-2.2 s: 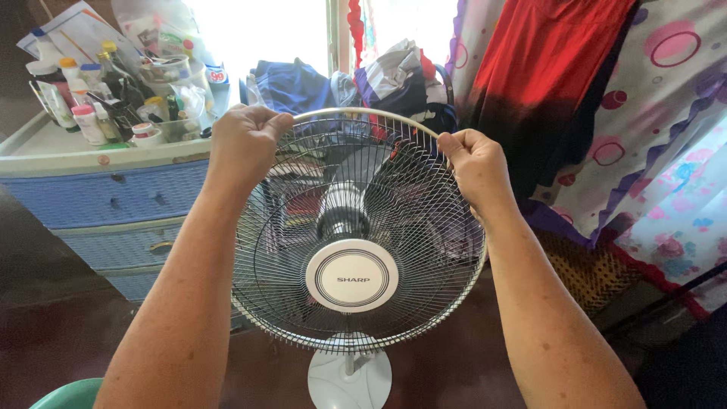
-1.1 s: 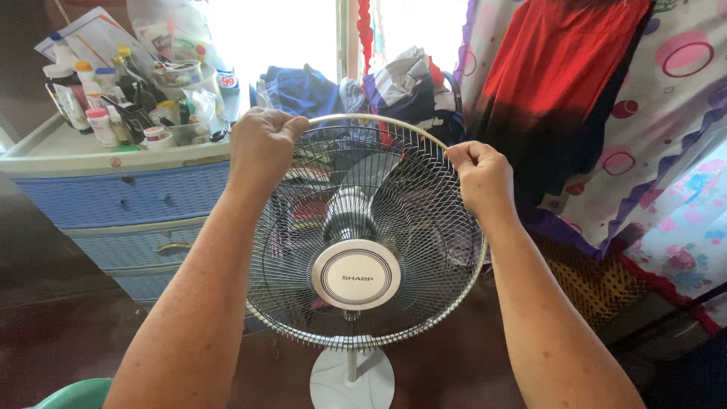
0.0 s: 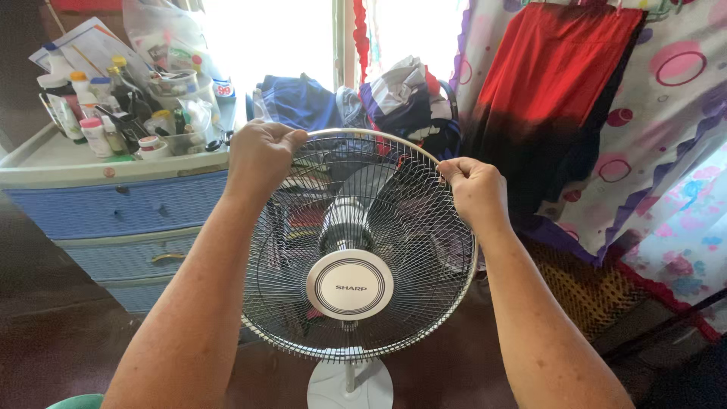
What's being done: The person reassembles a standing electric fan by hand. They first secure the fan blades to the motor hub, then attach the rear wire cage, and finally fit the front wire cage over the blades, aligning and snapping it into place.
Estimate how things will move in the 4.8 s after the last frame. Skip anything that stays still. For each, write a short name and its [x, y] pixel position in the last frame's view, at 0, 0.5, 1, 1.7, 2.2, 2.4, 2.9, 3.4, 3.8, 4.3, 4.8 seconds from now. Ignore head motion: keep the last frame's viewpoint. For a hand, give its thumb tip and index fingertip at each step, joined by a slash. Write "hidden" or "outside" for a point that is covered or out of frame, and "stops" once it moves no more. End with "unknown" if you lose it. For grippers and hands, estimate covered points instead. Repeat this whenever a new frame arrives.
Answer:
left hand: [302, 134]/[299, 130] [304, 130]/[298, 130] [303, 129]/[299, 129] [296, 133]/[288, 132] [298, 130]/[294, 128] [298, 136]/[294, 132] [281, 124]/[287, 137] [276, 145]/[275, 145] [272, 137]/[272, 135] [276, 135]/[274, 134] [274, 142]/[274, 139]
right hand: [440, 165]/[443, 169] [442, 158]/[442, 160] [444, 154]/[439, 160] [442, 154]/[444, 156] [441, 156]/[444, 159] [440, 156]/[444, 159] [440, 157]/[434, 164] [439, 156]/[433, 161] [445, 151]/[439, 153] [443, 154]/[438, 156] [444, 157]/[440, 159]

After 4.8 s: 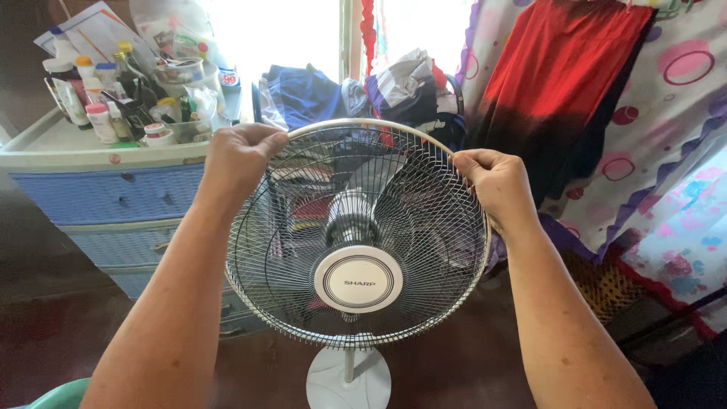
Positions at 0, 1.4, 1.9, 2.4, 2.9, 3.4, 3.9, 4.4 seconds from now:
left hand: [285, 137]/[284, 134] [285, 128]/[286, 131] [290, 133]/[288, 132] [294, 137]/[292, 135] [293, 133]/[289, 131] [296, 132]/[292, 132] [298, 133]/[299, 134] [297, 133]/[298, 134]

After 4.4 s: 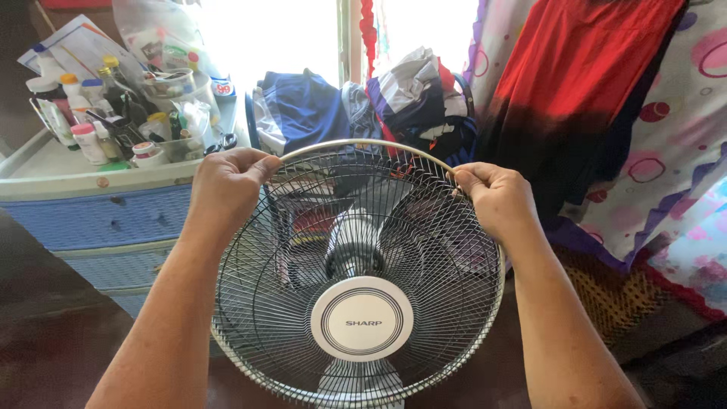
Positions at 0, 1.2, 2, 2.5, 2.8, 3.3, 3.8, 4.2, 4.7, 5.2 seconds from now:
round front wire fan cage with white SHARP badge: [360, 290] [355, 281] [351, 281] [349, 276] [351, 276] [353, 274] [355, 272] [354, 275] [351, 261] [347, 264]
left hand: [272, 160]/[275, 160] [263, 158]/[264, 160] [229, 187]/[230, 190] [204, 227]/[209, 228] [202, 232]/[209, 233] [198, 284]/[212, 285] [204, 297]/[218, 292] [211, 317]/[222, 313] [237, 333]/[245, 329] [248, 345]/[255, 332]
right hand: [455, 171]/[451, 172] [456, 173]/[449, 171] [458, 176]/[450, 179] [493, 218]/[480, 223] [493, 222]/[481, 224] [504, 264]/[487, 265] [502, 270]/[486, 268] [497, 288]/[479, 291] [479, 303]/[466, 299] [473, 321]/[443, 305]

